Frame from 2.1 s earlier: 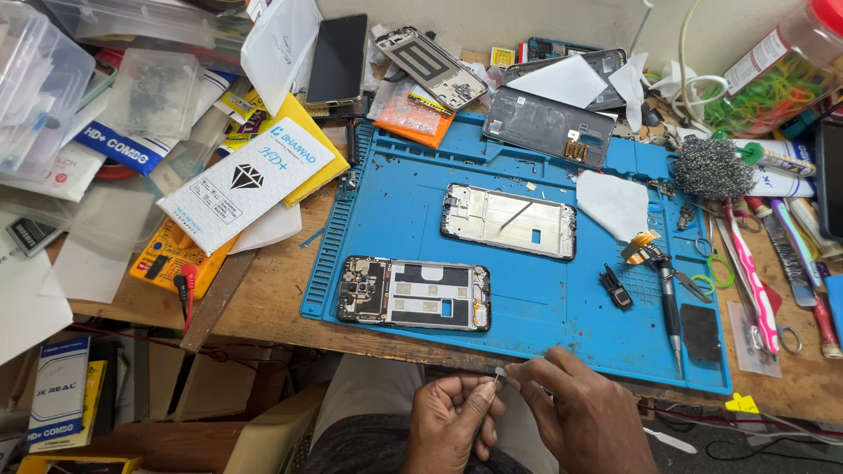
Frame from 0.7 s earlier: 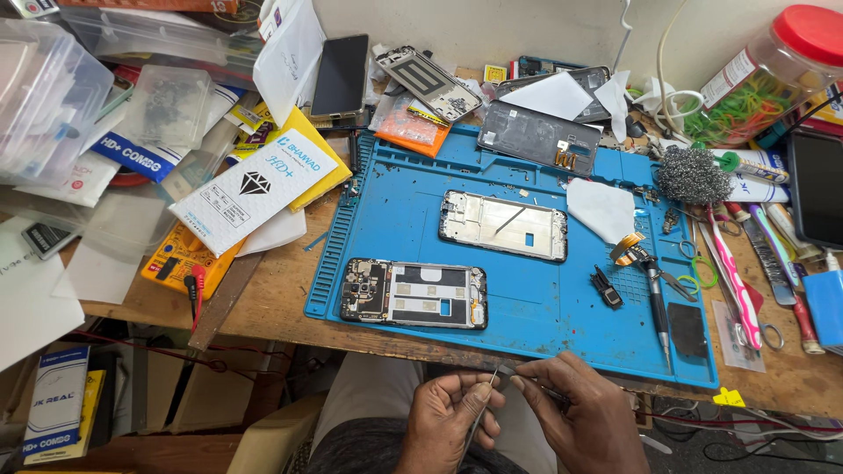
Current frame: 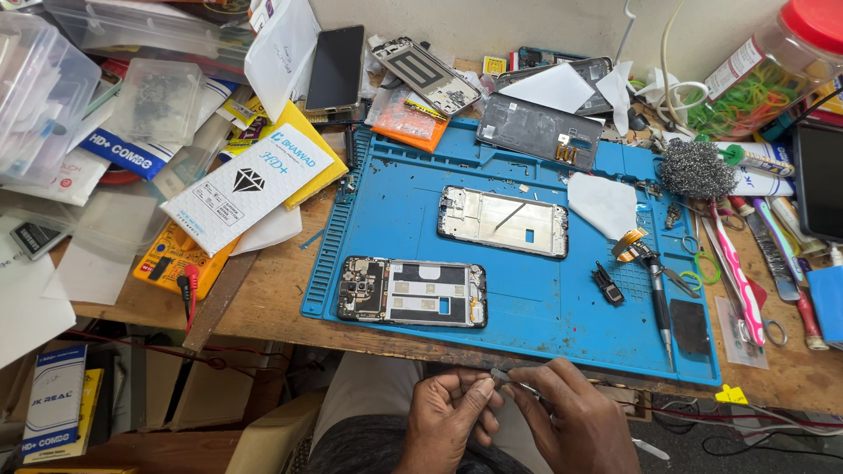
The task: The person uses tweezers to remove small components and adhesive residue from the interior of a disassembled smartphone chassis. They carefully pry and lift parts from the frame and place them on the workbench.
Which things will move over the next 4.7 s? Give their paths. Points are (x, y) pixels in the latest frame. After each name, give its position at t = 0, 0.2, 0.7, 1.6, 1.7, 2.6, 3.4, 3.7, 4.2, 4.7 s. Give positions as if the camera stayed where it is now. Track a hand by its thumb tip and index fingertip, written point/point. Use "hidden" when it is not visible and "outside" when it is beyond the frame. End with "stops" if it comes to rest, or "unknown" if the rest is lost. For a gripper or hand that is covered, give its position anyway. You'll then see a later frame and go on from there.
metal tweezers: (474, 419) (475, 418) (475, 419) (493, 432) (490, 421) (492, 385) (601, 382) (581, 376) (567, 362) (568, 369)
slim metal scalpel: (533, 391) (534, 391) (532, 393) (542, 429) (596, 433) (733, 319) stops
left hand: (487, 383)/(495, 384) (486, 381)/(494, 384) (487, 382)/(495, 383) (503, 405)/(508, 405) (497, 392)/(503, 391) (479, 348)/(489, 345) (433, 332)/(442, 258) (427, 328)/(440, 257) (451, 325)/(463, 260) (454, 333)/(459, 259)
right hand: (515, 389)/(519, 377) (521, 390)/(517, 374) (521, 392)/(515, 371) (546, 442)/(539, 403) (593, 433)/(585, 402) (635, 357)/(639, 334) (585, 376)/(588, 354) (547, 357)/(549, 335) (546, 348)/(548, 331) (525, 350)/(526, 331)

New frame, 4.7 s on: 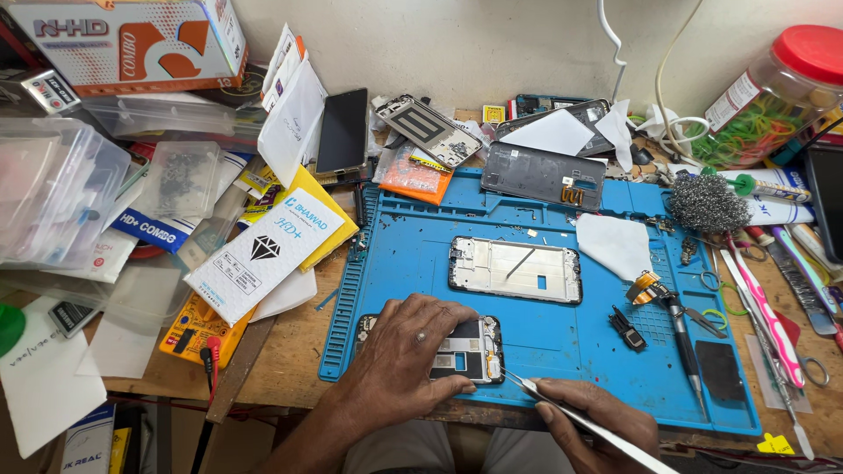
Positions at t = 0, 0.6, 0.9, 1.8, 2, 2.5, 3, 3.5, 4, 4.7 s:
metal tweezers: (593, 427) (584, 431) (563, 432) (558, 432) (552, 432) (542, 430) (551, 430) (550, 430) (530, 429) (629, 395)
right hand: (545, 406)/(546, 385) (538, 412)/(539, 391) (534, 425)/(535, 399) (532, 424)/(533, 401) (529, 425)/(531, 402) (523, 432)/(528, 406) (528, 422)/(529, 399) (529, 423)/(530, 401) (512, 439)/(519, 412) (590, 376)/(582, 375)

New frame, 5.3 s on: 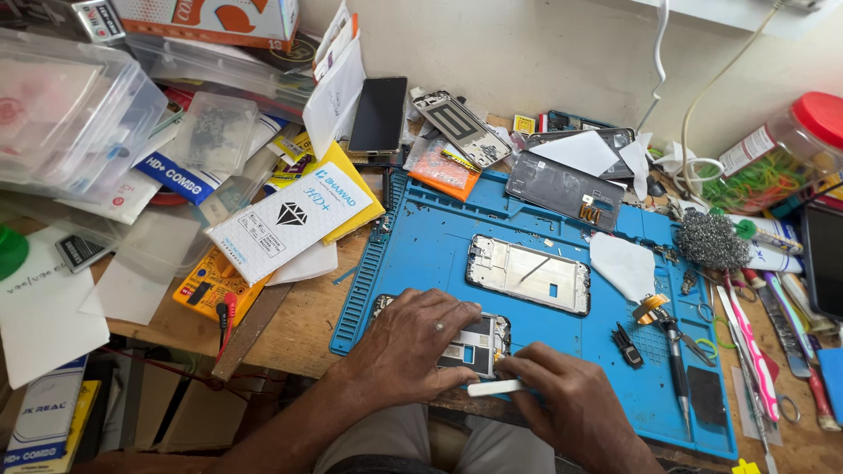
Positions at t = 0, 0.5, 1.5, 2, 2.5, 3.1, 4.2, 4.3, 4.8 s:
metal tweezers: (507, 386) (502, 384) (507, 383) (527, 386) (591, 411) (538, 428) (529, 433) (527, 433) (510, 425)
left hand: (474, 384)/(474, 312) (472, 383)/(472, 309) (468, 380)/(469, 311) (468, 381)/(470, 309) (472, 384)/(476, 321) (473, 387)/(488, 324) stops
right hand: (519, 390)/(504, 366) (505, 397)/(507, 369) (504, 387)/(512, 360) (525, 371)/(527, 351) (593, 408)/(569, 396) (531, 438)/(531, 413) (521, 443)/(523, 427) (519, 442)/(522, 425) (502, 441)/(505, 431)

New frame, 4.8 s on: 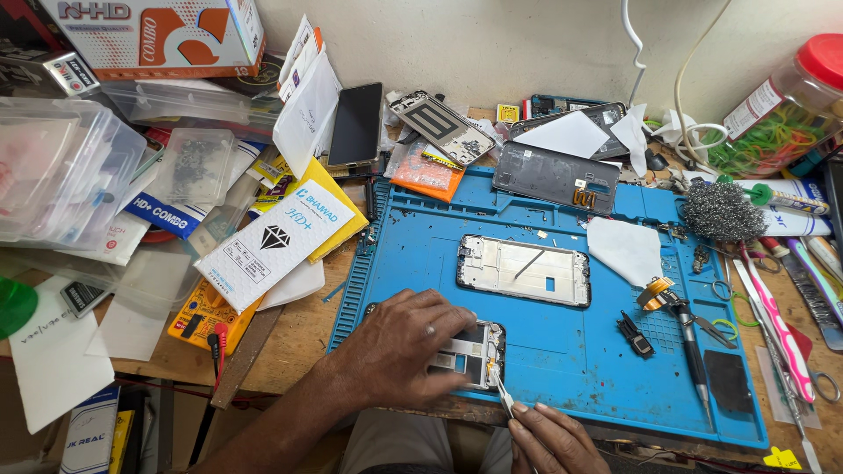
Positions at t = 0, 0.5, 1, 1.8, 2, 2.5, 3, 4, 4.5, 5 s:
metal tweezers: (515, 421) (512, 425) (514, 426) (516, 424) (515, 422) (511, 424) (513, 426) (539, 429) stops
left hand: (462, 382)/(470, 324) (461, 404)/(471, 322) (458, 408)/(470, 324) (492, 388)/(488, 372) (494, 384)/(488, 375) (495, 385)/(492, 376) (497, 385)/(493, 374) (494, 381)/(492, 368) (494, 374)/(491, 361) (493, 372)/(488, 363)
right hand: (509, 438)/(510, 428) (505, 442)/(506, 430) (508, 442)/(510, 429) (509, 439)/(512, 426) (509, 440)/(513, 427) (504, 446)/(507, 429) (505, 443)/(508, 422) (524, 427)/(522, 404) stops

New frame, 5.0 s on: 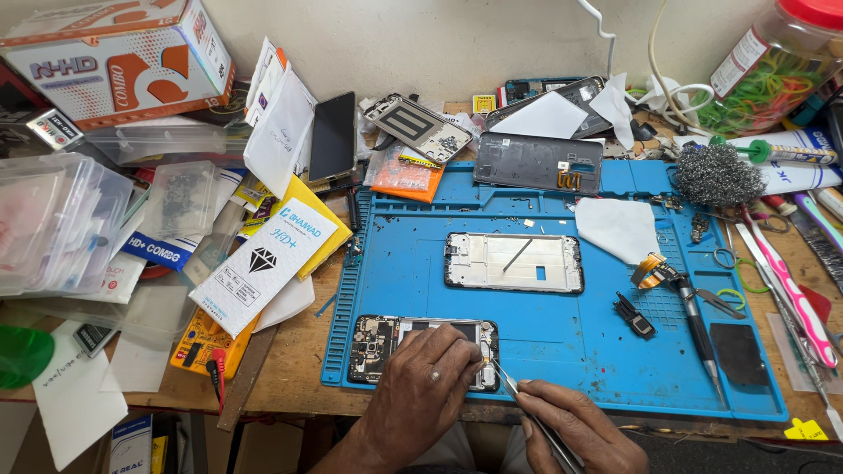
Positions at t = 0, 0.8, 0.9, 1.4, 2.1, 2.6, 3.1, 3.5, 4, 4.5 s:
metal tweezers: (537, 419) (515, 417) (515, 417) (521, 417) (522, 417) (518, 418) (511, 418) (518, 420) (519, 419) (510, 416)
right hand: (526, 420)/(521, 396) (508, 435)/(507, 416) (507, 435)/(507, 418) (513, 427)/(513, 407) (512, 431)/(511, 408) (509, 432)/(508, 410) (504, 436)/(504, 417) (511, 434)/(510, 416) (509, 428)/(508, 408) (504, 433)/(504, 413)

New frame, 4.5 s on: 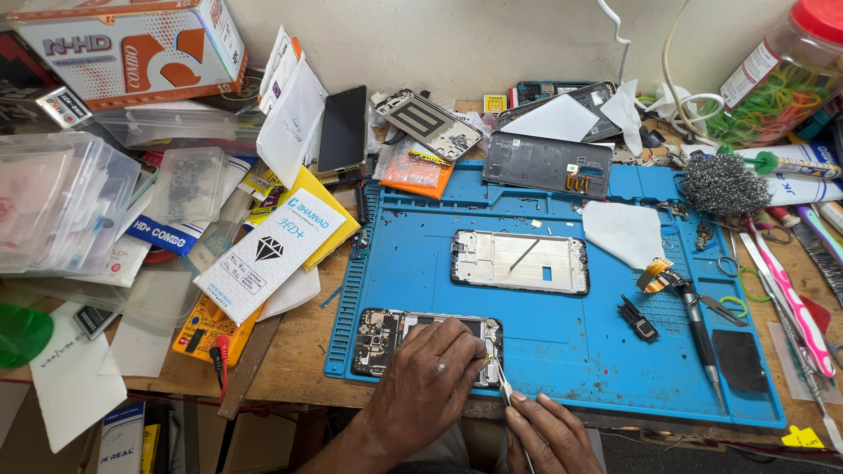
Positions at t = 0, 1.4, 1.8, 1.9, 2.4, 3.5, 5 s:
metal tweezers: (514, 417) (565, 374) (598, 398) (611, 396) (628, 396) (611, 382) (580, 350)
phone motherboard: (377, 340) (377, 340) (377, 340) (377, 340) (377, 340) (387, 367) (370, 268)
tiny gold flex cable piece: (491, 359) (502, 264) (502, 255) stops
left hand: (485, 364)/(477, 357) (496, 268)/(505, 263) (484, 269)/(500, 247) (470, 298)/(478, 269) (491, 364)/(496, 331) (447, 266)/(451, 275) (369, 256)/(367, 221)
right hand: (507, 434)/(508, 413) (560, 395)/(571, 374) (591, 406)/(598, 385) (606, 406)/(608, 382) (619, 396)/(618, 376) (612, 387)/(611, 367) (581, 365)/(576, 341)

